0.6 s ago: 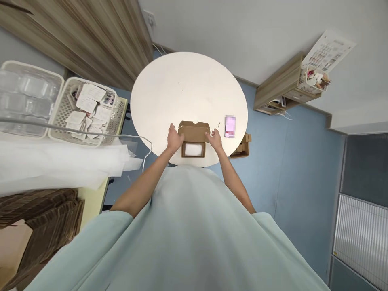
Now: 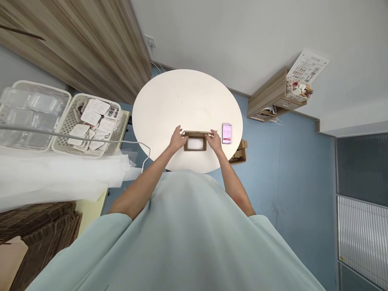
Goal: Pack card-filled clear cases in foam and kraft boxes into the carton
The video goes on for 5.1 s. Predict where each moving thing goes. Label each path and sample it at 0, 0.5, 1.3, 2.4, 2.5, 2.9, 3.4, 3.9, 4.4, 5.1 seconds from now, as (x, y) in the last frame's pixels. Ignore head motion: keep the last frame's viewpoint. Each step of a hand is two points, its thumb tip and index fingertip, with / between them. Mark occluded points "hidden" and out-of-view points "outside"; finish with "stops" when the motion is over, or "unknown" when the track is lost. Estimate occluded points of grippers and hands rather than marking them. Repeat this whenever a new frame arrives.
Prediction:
small kraft mailer box: (195, 141) (195, 147) (194, 151) (193, 152) (193, 152) (195, 152) (197, 158) (197, 158) (195, 159) (199, 159)
left hand: (187, 138)/(181, 125) (186, 155)/(184, 143) (183, 162)/(186, 157) (182, 161)/(184, 156) (182, 161)/(184, 156) (184, 157)/(184, 156) (188, 156)/(185, 154) (187, 159)/(186, 155) (187, 159)/(185, 156) (192, 162)/(188, 159)
right hand: (207, 135)/(210, 130) (205, 154)/(206, 147) (206, 160)/(203, 157) (204, 160)/(203, 158) (204, 159)/(204, 156) (205, 157)/(203, 157) (210, 156)/(207, 158) (208, 158)/(208, 154) (207, 158)/(206, 155) (213, 161)/(210, 158)

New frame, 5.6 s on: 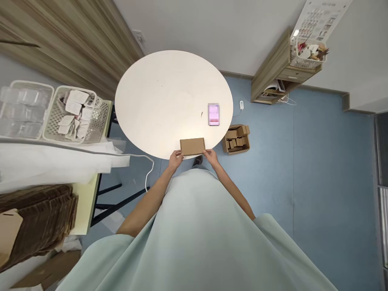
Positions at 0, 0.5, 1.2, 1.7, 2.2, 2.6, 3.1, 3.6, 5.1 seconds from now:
small kraft mailer box: (193, 146) (219, 155) (239, 152) (241, 141) (234, 132) (234, 132) (234, 132) (234, 132) hidden
left hand: (185, 154)/(183, 151) (213, 165)/(211, 162) (241, 156)/(239, 155) unknown

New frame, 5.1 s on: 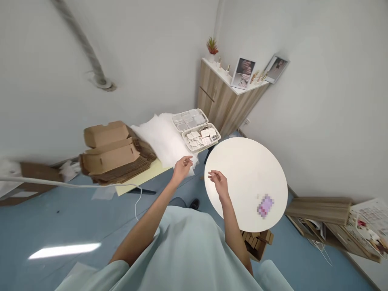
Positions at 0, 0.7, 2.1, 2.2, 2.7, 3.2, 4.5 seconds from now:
white card of press-on nails: hidden hidden (196, 137) (196, 135) (227, 149) (242, 166) (241, 164)
left hand: (191, 162)/(193, 158) (197, 138)/(198, 135) (195, 138)/(196, 139) (194, 136)/(195, 137) (223, 148)/(222, 148) (239, 169)/(235, 167) (236, 162)/(232, 162)
right hand: (212, 172)/(210, 172) (217, 161)/(218, 164) (228, 167)/(227, 170) (226, 165)/(225, 168) (231, 157)/(231, 159) (248, 168)/(244, 172) (249, 160)/(247, 167)

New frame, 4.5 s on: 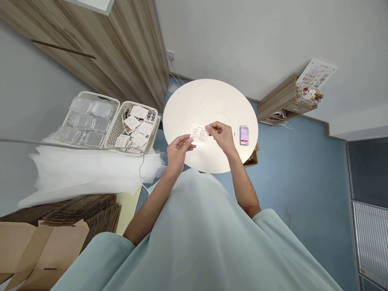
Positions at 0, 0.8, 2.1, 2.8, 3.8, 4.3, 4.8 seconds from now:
white card of press-on nails: (199, 133) (200, 139) (199, 136) (196, 142) (197, 139) (200, 137) (202, 142)
left hand: (193, 137)/(190, 136) (194, 138)/(205, 141) (193, 139)/(190, 139) (188, 139)/(202, 143) (197, 141)/(192, 136) (194, 135)/(193, 143) (203, 136)/(199, 135)
right hand: (204, 124)/(207, 130) (205, 128)/(206, 134) (207, 128)/(209, 135) (203, 132)/(203, 133) (202, 130)/(207, 137) (207, 130)/(210, 137) (212, 148)/(212, 145)

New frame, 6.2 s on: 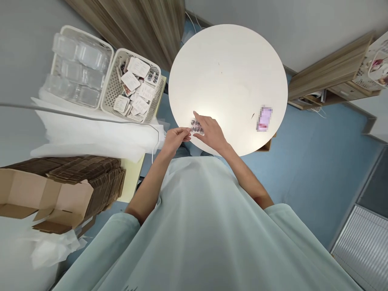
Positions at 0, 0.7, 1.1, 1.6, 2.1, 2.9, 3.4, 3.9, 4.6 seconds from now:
clear hinged plastic case: hidden hidden (70, 73) (74, 68) (70, 65) (182, 101) (221, 123) (224, 128) (207, 139)
left hand: (193, 128)/(192, 132) (154, 117)/(159, 117) (113, 91)/(112, 85) (100, 55)/(85, 46) (99, 53)/(92, 54) (186, 105)/(184, 106) (219, 124)/(214, 123) (229, 130)/(221, 121) (211, 147)/(206, 129)
right hand: (194, 133)/(191, 111) (176, 123)/(176, 100) (140, 106)/(133, 77) (127, 99)/(118, 69) (140, 100)/(136, 73) (183, 112)/(195, 84) (221, 126)/(224, 118) (224, 130)/(225, 132) (208, 147)/(207, 135)

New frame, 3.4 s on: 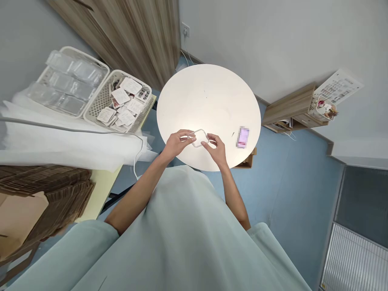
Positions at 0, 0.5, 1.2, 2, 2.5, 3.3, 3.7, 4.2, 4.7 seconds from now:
white card of press-on nails: (177, 139) (177, 139) (177, 139) (177, 139) (177, 139) (178, 139) (194, 137) (204, 134) (198, 145)
clear hinged plastic case: (200, 137) (203, 141) (187, 151) (179, 143) (171, 139) (145, 139) (169, 136) (194, 138) (197, 139)
left hand: (198, 138)/(195, 137) (207, 144)/(201, 136) (190, 158)/(188, 143) (176, 144)/(176, 130) (166, 146)/(165, 127) (143, 146)/(142, 135) (165, 142)/(166, 132) (190, 143)/(191, 132) (192, 145)/(192, 133)
right hand: (202, 140)/(205, 134) (204, 144)/(205, 146) (187, 159)/(189, 148) (189, 136)/(188, 140) (177, 127)/(179, 135) (180, 142)/(181, 138) (197, 139)/(199, 138) (209, 135)/(213, 133) (202, 144)/(202, 142)

